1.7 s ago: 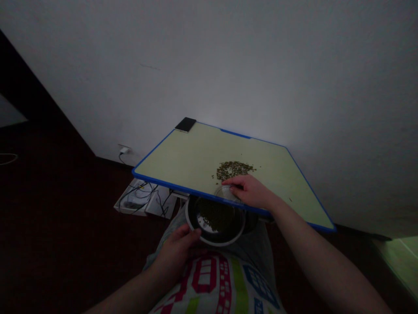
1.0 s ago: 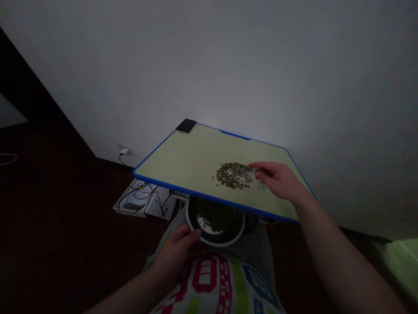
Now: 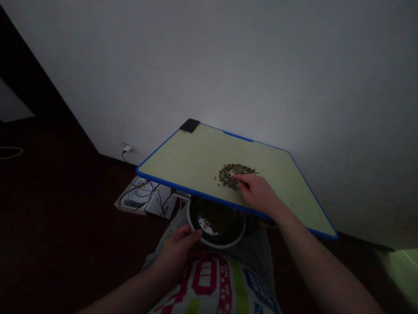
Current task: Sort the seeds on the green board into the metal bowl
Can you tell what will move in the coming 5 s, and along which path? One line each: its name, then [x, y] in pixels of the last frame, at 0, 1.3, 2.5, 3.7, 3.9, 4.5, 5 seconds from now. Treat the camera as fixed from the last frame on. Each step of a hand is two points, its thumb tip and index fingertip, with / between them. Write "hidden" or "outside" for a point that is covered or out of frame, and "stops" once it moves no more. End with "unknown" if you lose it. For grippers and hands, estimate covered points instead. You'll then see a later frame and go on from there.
clear plastic scraper: [237, 186] [219, 179] [238, 204] [262, 191] [268, 190] [258, 188] [246, 185]
right hand: [240, 184]/[231, 178] [226, 175]/[216, 171] [243, 199]/[232, 196] [269, 189]/[258, 182] [277, 190]/[267, 183] [264, 186]/[255, 179] [249, 181]/[241, 174]

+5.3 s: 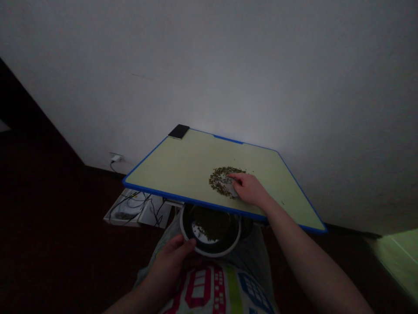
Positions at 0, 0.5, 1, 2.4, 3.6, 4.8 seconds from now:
clear plastic scraper: [232, 186] [231, 181] [235, 195] [242, 194] [241, 199] [239, 193]
right hand: [235, 182]/[227, 177] [235, 178]/[227, 172] [241, 192]/[230, 186] [249, 191]/[238, 185] [248, 195]/[237, 190] [245, 189]/[234, 184]

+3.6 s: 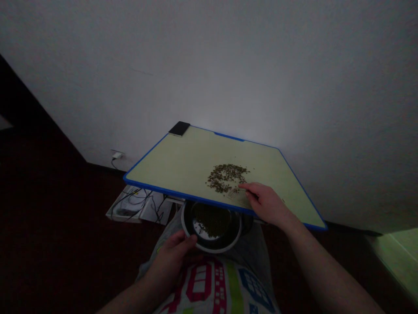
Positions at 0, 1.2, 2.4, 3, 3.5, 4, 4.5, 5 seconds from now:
clear plastic scraper: [242, 196] [240, 191] [237, 191] [235, 191] [236, 192] [235, 194] [235, 191] [233, 191]
right hand: [249, 193]/[238, 187] [246, 186]/[235, 181] [244, 187]/[233, 181] [242, 187]/[230, 182] [244, 189]/[232, 183] [242, 190]/[231, 186] [242, 188]/[231, 183] [240, 188]/[229, 182]

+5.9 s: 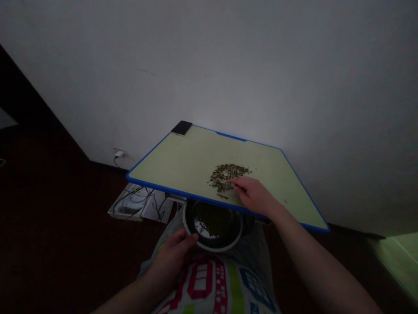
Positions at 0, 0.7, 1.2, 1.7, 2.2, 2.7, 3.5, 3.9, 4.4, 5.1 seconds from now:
clear plastic scraper: [231, 192] [226, 195] [225, 196] [232, 192] [229, 190] [226, 186] [229, 186] [226, 184] [224, 184] [214, 183]
right hand: [237, 188]/[226, 182] [232, 189]/[220, 185] [231, 191]/[220, 186] [237, 189]/[226, 183] [233, 186]/[224, 181] [231, 183]/[222, 177] [233, 183]/[223, 177] [231, 182]/[222, 176] [228, 181]/[220, 175] [220, 179]/[210, 175]

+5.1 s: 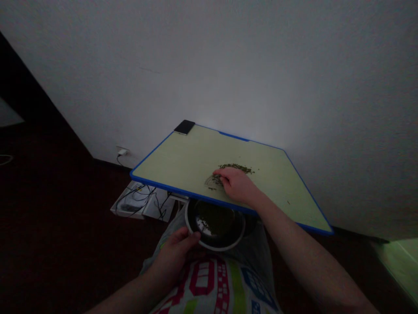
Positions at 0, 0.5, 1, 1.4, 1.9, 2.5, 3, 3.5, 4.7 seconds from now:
clear plastic scraper: [216, 182] [217, 191] [221, 199] [252, 192] stops
metal bowl of green beans: [215, 222] [215, 222] [215, 222] [215, 221] [211, 214] [199, 211] [189, 208] stops
metal bowl of white rice: [250, 225] [250, 225] [250, 225] [250, 225] [250, 225] [250, 225] [250, 225] [250, 225] [239, 219]
left hand: [204, 233]/[203, 232] [204, 234]/[203, 232] [204, 233]/[203, 231] [204, 233]/[203, 231] [200, 226]/[194, 225] [186, 222]/[182, 220] [176, 219]/[173, 216] [165, 206]/[163, 210] [226, 218]/[227, 219]
right hand: [222, 178]/[213, 175] [224, 186]/[212, 182] [229, 194]/[216, 192] [258, 190]/[248, 184] [263, 187]/[254, 179] stops

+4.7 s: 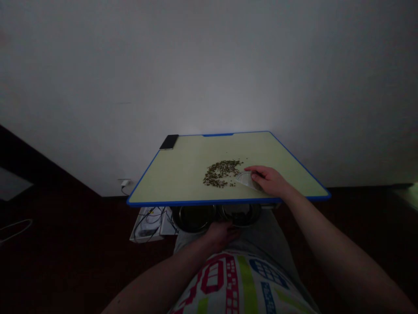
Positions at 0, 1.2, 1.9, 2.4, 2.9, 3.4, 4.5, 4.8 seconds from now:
metal bowl of white rice: [240, 211] [232, 224] stops
left hand: [231, 214]/[233, 215] [225, 239]/[226, 237] stops

